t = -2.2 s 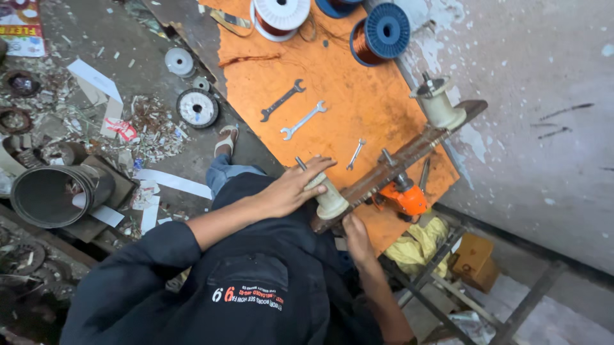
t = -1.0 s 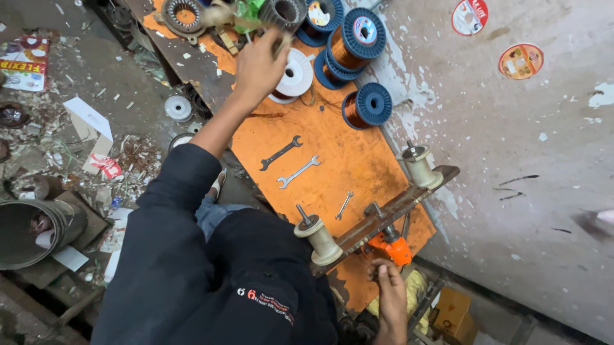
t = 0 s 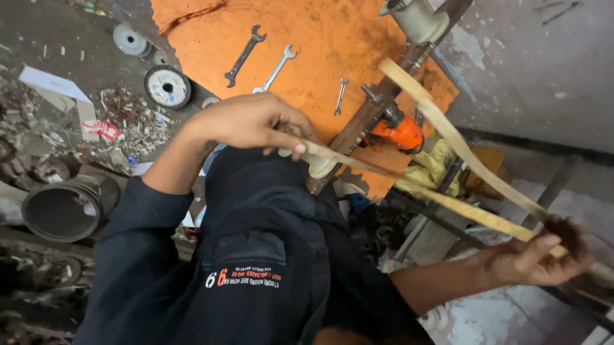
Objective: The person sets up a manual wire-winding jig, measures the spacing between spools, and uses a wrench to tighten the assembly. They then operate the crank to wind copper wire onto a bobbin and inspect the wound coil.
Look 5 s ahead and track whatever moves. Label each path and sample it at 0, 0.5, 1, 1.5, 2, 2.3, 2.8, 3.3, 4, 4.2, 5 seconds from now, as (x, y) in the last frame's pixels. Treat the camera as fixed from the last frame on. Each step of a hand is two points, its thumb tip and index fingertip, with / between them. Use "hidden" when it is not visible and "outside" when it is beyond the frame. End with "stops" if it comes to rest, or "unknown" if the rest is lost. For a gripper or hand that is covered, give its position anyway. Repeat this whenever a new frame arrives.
yellow measuring tape: (451, 203) (346, 196) (353, 220) (361, 104) (377, 96) (373, 112) (374, 113) (366, 119) (375, 107) (376, 102) (384, 95)
hand-crank winding jig with two cream bobbins: (386, 99) (386, 99) (386, 99) (386, 99) (386, 99) (386, 99) (395, 106) (392, 112) (392, 111) (392, 106) (384, 115)
left hand: (304, 152)/(314, 146) (311, 173)/(326, 155) (357, 196)/(390, 191) unknown
right hand: (554, 234)/(582, 235) (401, 232)/(406, 224) (351, 227)/(340, 229) (325, 195)/(317, 189) (319, 184)/(312, 176) (322, 171)/(310, 166) (322, 167)/(308, 164) (308, 179)/(297, 170) (342, 164)/(345, 147) (345, 165)/(350, 146) (318, 156)/(324, 143)

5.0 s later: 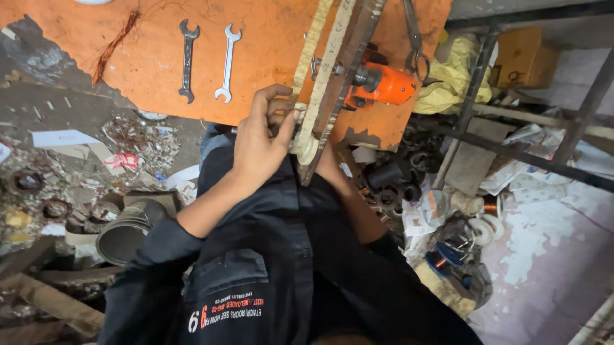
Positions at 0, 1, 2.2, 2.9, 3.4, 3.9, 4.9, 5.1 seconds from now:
yellow measuring tape: (331, 58) (326, 60) (327, 56) (335, 43) (336, 53) (334, 54) (344, 40) (350, 21)
large silver wrench: (228, 63) (228, 63) (228, 63) (227, 60) (222, 158) (247, 171) (278, 87) (277, 110)
hand-crank winding jig with two cream bobbins: (349, 73) (347, 78) (346, 80) (335, 73) (333, 80) (335, 84) (340, 73) (346, 77)
left hand: (294, 114)/(283, 91) (294, 116)/(285, 92) (297, 111)/(290, 86) (234, 79)/(227, 66) (231, 165)/(219, 142) (251, 186)/(244, 152) (284, 43)/(277, 36) (295, 70)/(288, 56)
right hand: (295, 142)/(298, 125) (296, 144)/(294, 131) (294, 149)/(293, 133) (301, 136)/(304, 121) (308, 132)/(308, 125) (303, 133)/(303, 127) (314, 129)/(312, 122) (313, 130)/(312, 121)

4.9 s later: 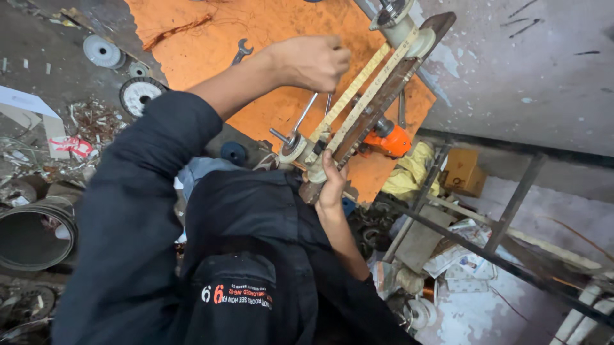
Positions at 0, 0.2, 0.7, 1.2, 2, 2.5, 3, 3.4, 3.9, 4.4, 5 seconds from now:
yellow measuring tape: (372, 91) (378, 80) (351, 80) (348, 92) (367, 97) (368, 93) (367, 103) (369, 98) (367, 108) (345, 99) (352, 116)
large silver wrench: (307, 109) (305, 124) (285, 131) (267, 137) (248, 144) (237, 149) (274, 165) (275, 168) (259, 140) (244, 115) (259, 98)
hand-crank winding jig with two cream bobbins: (376, 107) (375, 110) (351, 109) (357, 108) (378, 112) (374, 108) (375, 114) (379, 113) (380, 120) (352, 109) (342, 122)
left hand: (324, 78)/(321, 72) (331, 99)/(330, 87) (284, 153)/(282, 140) (264, 160)/(257, 153) (287, 131)/(280, 132) (241, 164)/(240, 144) (271, 178)/(274, 153) (274, 175)/(272, 162) (288, 153)/(289, 138) (249, 132)/(243, 117) (324, 147)/(317, 127)
right hand: (328, 151)/(324, 147) (324, 153)/(323, 147) (303, 144)/(326, 125) (308, 141)/(325, 126) (331, 156)/(322, 149) (320, 158)/(326, 145) (315, 162)/(331, 145) (327, 159)/(328, 146) (332, 160)/(319, 156) (324, 161)/(314, 153) (290, 183)/(294, 167)

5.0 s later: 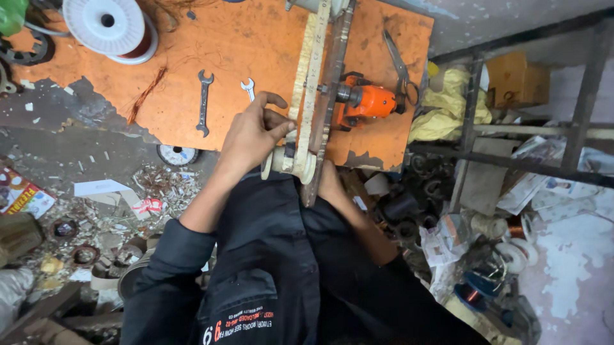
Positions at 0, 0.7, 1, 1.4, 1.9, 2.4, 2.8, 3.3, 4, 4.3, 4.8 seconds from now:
yellow measuring tape: (312, 81) (314, 76) (316, 76) (265, 100) (194, 87) outside outside outside (136, 58) stops
hand-crank winding jig with two cream bobbins: (333, 91) (329, 91) (334, 90) (322, 87) (322, 87) (322, 87) (322, 87) (322, 87) (297, 76) (287, 72) (292, 80)
left hand: (293, 124)/(282, 106) (298, 120)/(284, 104) (300, 119)/(286, 102) (302, 105)/(283, 85) (153, 141)/(130, 119) (104, 151)/(103, 144) (121, 145)/(121, 137) (125, 145)/(124, 137) (260, 127)/(246, 101) (259, 95)/(247, 68) (258, 153)/(218, 109)
right hand: (295, 169)/(296, 152) (298, 170)/(297, 157) (293, 175)/(297, 159) (333, 157)/(335, 145) (267, 28)/(269, 32) outside outside outside (360, 86)/(364, 79) (361, 81)/(361, 80) (351, 98)/(355, 88)

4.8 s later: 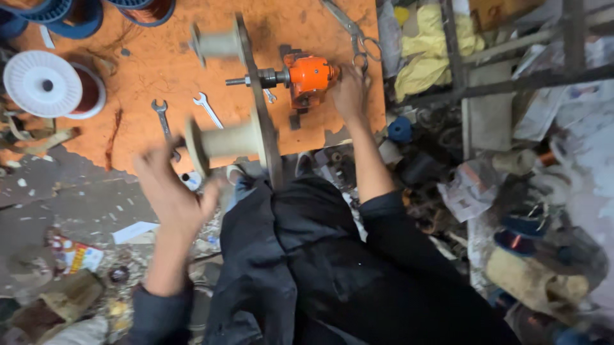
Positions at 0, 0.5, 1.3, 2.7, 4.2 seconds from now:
large silver wrench: (211, 113) (211, 113) (211, 113) hidden outside
hand-crank winding jig with two cream bobbins: (257, 80) (270, 63) (317, 65) (281, 85) (272, 58)
right hand: (337, 78)/(339, 66) (351, 69)/(352, 69) (305, 122)/(303, 118) (290, 28)/(290, 9) outside

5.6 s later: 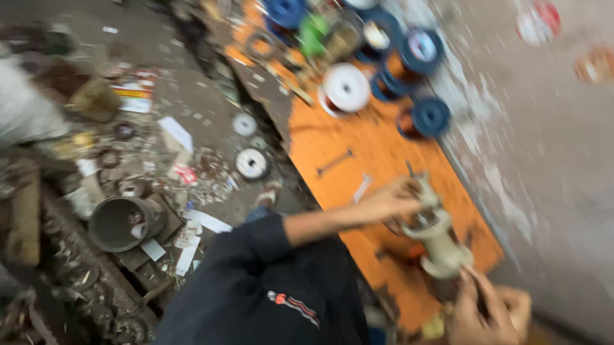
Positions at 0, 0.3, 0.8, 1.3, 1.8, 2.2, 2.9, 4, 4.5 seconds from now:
large silver wrench: (362, 189) (362, 189) (362, 189) (362, 195) (352, 164) (343, 164) stops
hand-crank winding jig with two cream bobbins: (434, 251) (468, 226) (470, 222) (468, 224) (468, 224) (468, 224) (431, 223) (419, 210) (422, 211)
left hand: (417, 205)/(419, 190) (385, 220)/(395, 206) (397, 216)/(406, 204) (360, 216)/(369, 206) (366, 185)/(366, 184) (355, 216)/(358, 214) (331, 215)/(331, 214) (330, 206)/(330, 207) (328, 206)/(328, 207)
right hand: (465, 275)/(475, 274) (460, 228)/(469, 224) (424, 288)/(433, 291) (394, 261)/(404, 257) (378, 254)/(385, 250) (378, 267)/(385, 262) (400, 275)/(412, 276) (410, 272)/(411, 294) (456, 274)/(446, 292)

